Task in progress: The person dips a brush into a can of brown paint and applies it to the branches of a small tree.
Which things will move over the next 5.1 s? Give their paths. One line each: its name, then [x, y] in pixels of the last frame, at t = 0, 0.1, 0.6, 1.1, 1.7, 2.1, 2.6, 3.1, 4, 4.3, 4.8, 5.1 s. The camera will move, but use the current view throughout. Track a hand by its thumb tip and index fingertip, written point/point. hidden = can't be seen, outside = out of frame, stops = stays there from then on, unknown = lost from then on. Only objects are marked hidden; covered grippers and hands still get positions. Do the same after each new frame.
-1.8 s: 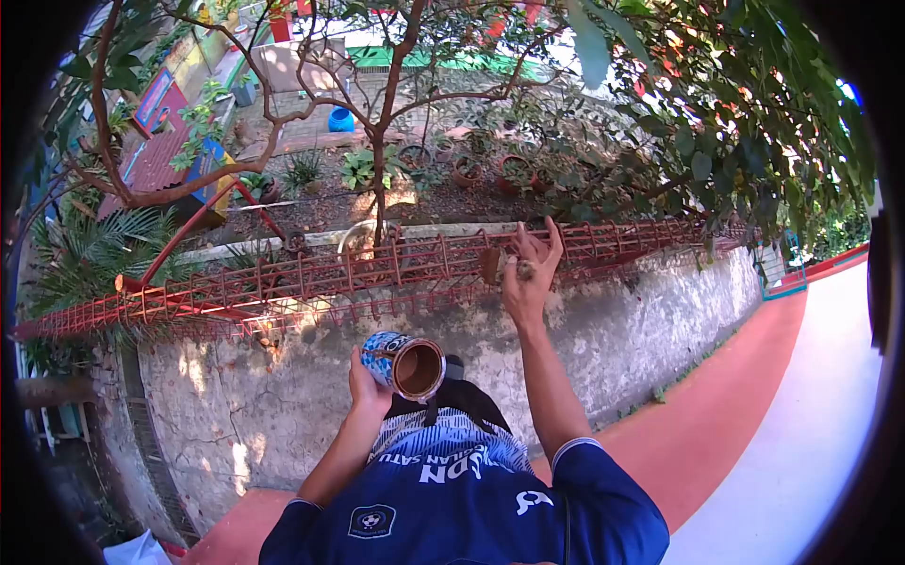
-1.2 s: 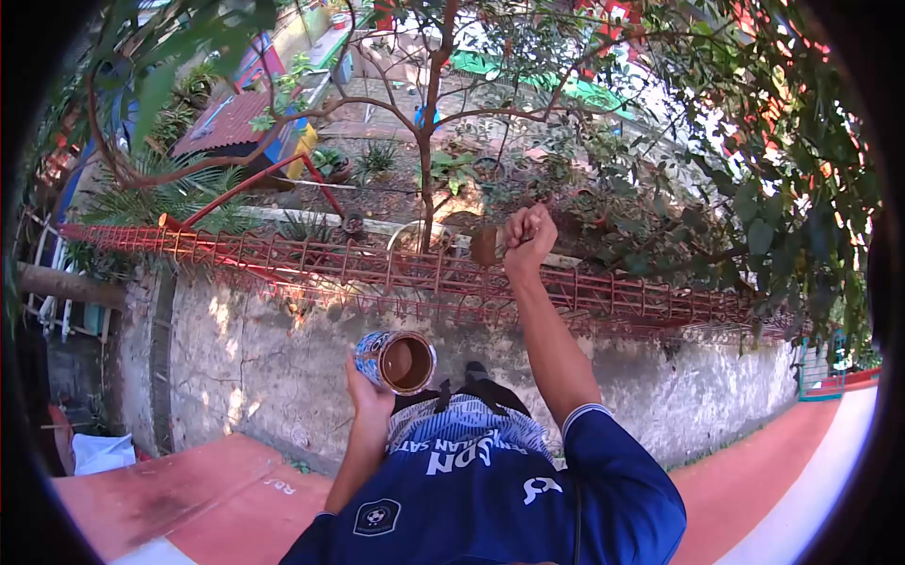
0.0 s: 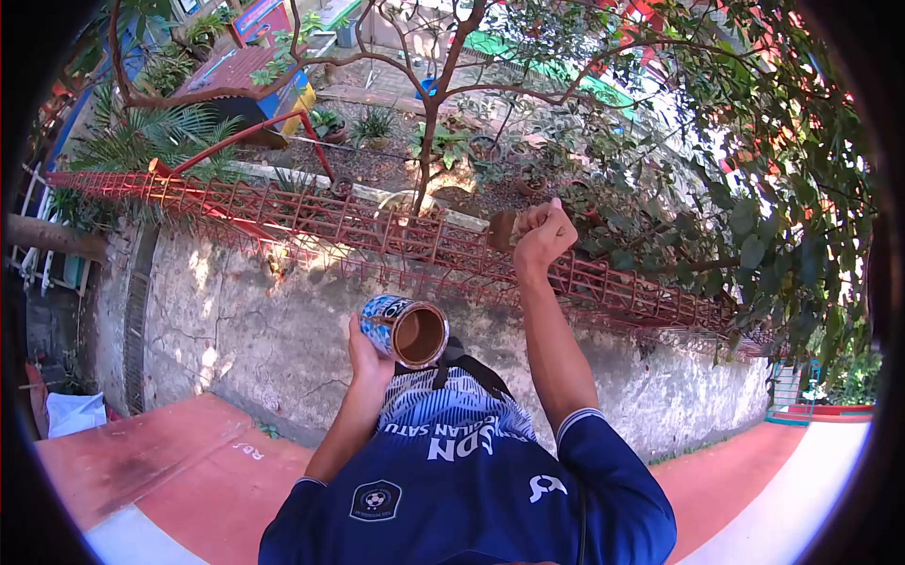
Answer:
paintbrush with brown bristles: [513, 230] [508, 233] [507, 222] [480, 284] [489, 282] [510, 251] [484, 290] [508, 243] [509, 250] [517, 264] [520, 240] [521, 272]
right hand: [557, 200]/[539, 227] [549, 199]/[534, 227] [560, 198]/[544, 226] [535, 259]/[523, 288] [539, 259]/[526, 288] [559, 235]/[543, 264] [521, 245]/[512, 280] [565, 211]/[547, 240] [552, 228]/[531, 254] [558, 239]/[540, 267] [565, 213]/[547, 241] [570, 247]/[552, 276]

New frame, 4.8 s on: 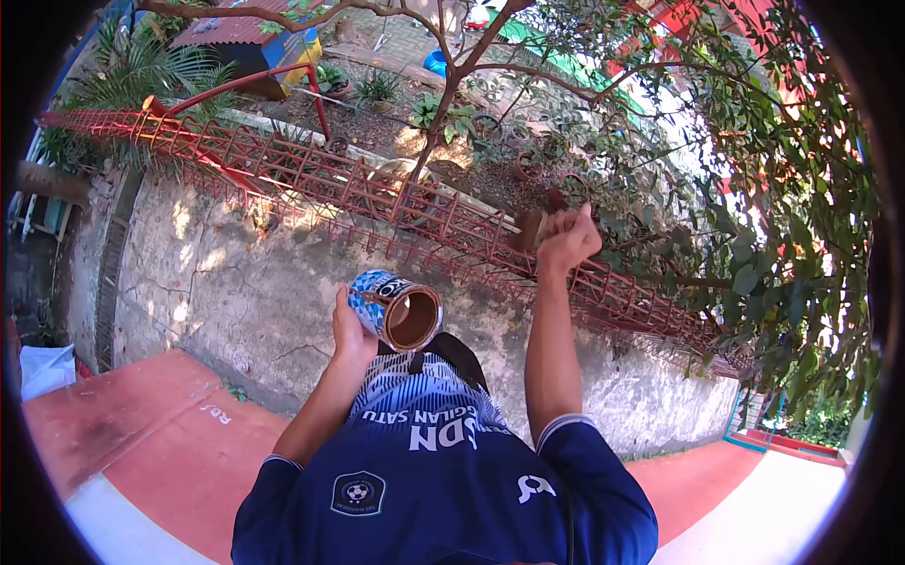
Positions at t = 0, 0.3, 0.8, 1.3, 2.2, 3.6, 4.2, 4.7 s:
blue and white paint can: [394, 311] [401, 308] [406, 308] [417, 304] [417, 307] [433, 310] [433, 307] [442, 305]
paintbrush with brown bristles: [539, 230] [535, 263] [554, 216] [557, 252] [544, 280] [559, 248] [562, 230] [567, 246]
left hand: [342, 285]/[373, 280] [348, 283]/[377, 278] [355, 281]/[385, 277] [366, 276]/[396, 273] [367, 276]/[397, 274] [377, 291]/[408, 282] [377, 290]/[407, 279] [389, 283]/[418, 275]
right hand: [590, 211]/[565, 236] [589, 246]/[566, 272] [600, 195]/[577, 219] [602, 231]/[580, 254] [593, 263]/[568, 289] [595, 219]/[574, 244] [600, 204]/[577, 229] [619, 226]/[597, 250]

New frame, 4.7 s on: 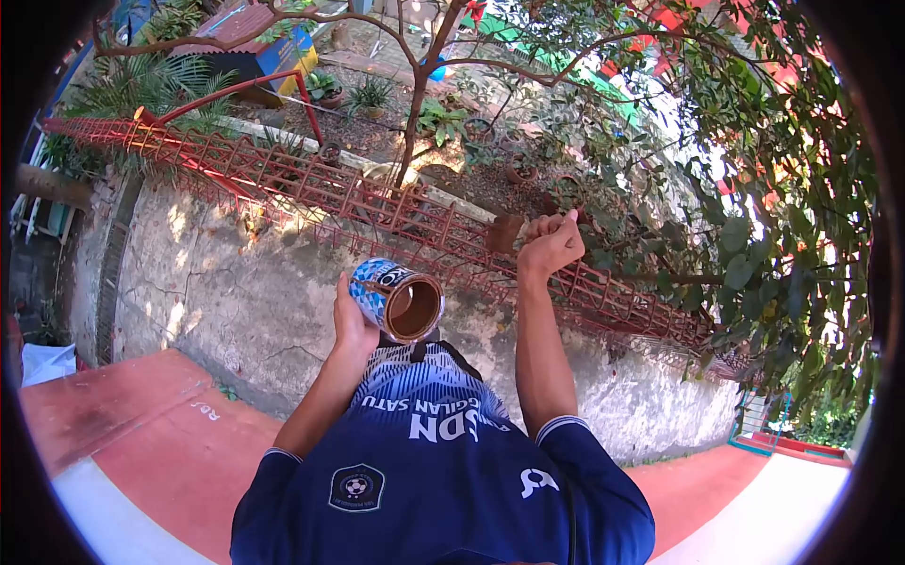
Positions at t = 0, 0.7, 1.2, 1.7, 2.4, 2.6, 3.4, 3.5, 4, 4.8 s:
paintbrush with brown bristles: [518, 233] [510, 256] [496, 263] [518, 223] [496, 282] [514, 256] [502, 271] [514, 252] [489, 281] [531, 251]
right hand: [575, 210]/[552, 236] [561, 204]/[540, 238] [532, 215]/[518, 249] [564, 189]/[544, 218] [530, 262]/[508, 290] [548, 244]/[524, 270] [536, 260]/[515, 287] [547, 249]/[523, 272] [516, 284]/[500, 310] [573, 243]/[552, 270]

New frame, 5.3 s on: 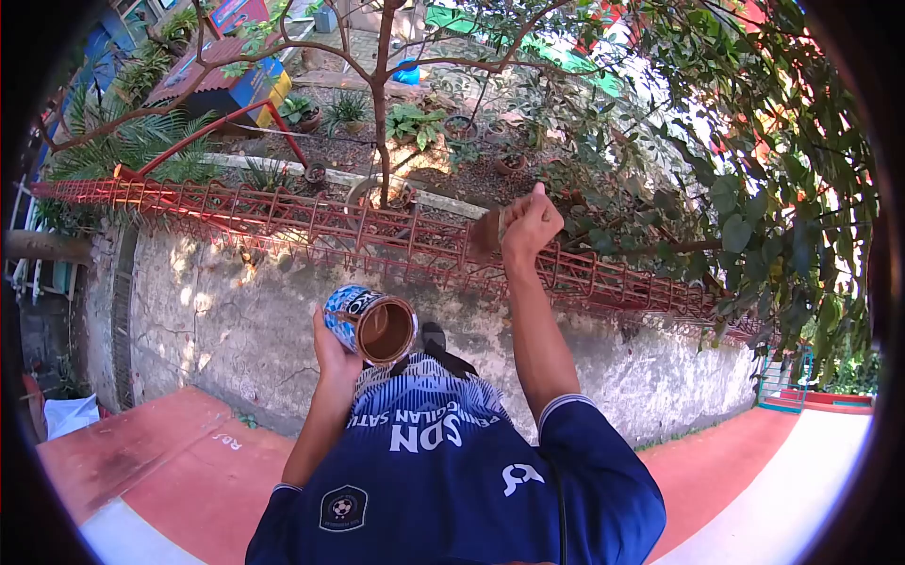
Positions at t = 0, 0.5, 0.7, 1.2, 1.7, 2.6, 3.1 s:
blue and white paint can: [369, 323] [376, 327] [376, 321] [377, 324] [378, 320] [388, 322] [386, 324]
paintbrush with brown bristles: [498, 227] [503, 257] [502, 276] [507, 186] [510, 265] [513, 278] [516, 208]
left hand: [316, 305]/[348, 296] [323, 309]/[354, 301] [323, 303]/[353, 294] [322, 306]/[353, 296] [324, 301]/[355, 291] [334, 301]/[364, 293] [332, 304]/[361, 294]
right hand: [541, 184]/[526, 216] [545, 234]/[528, 266] [545, 244]/[527, 278] [535, 157]/[519, 188] [543, 226]/[527, 261] [548, 249]/[529, 283] [557, 177]/[539, 206]

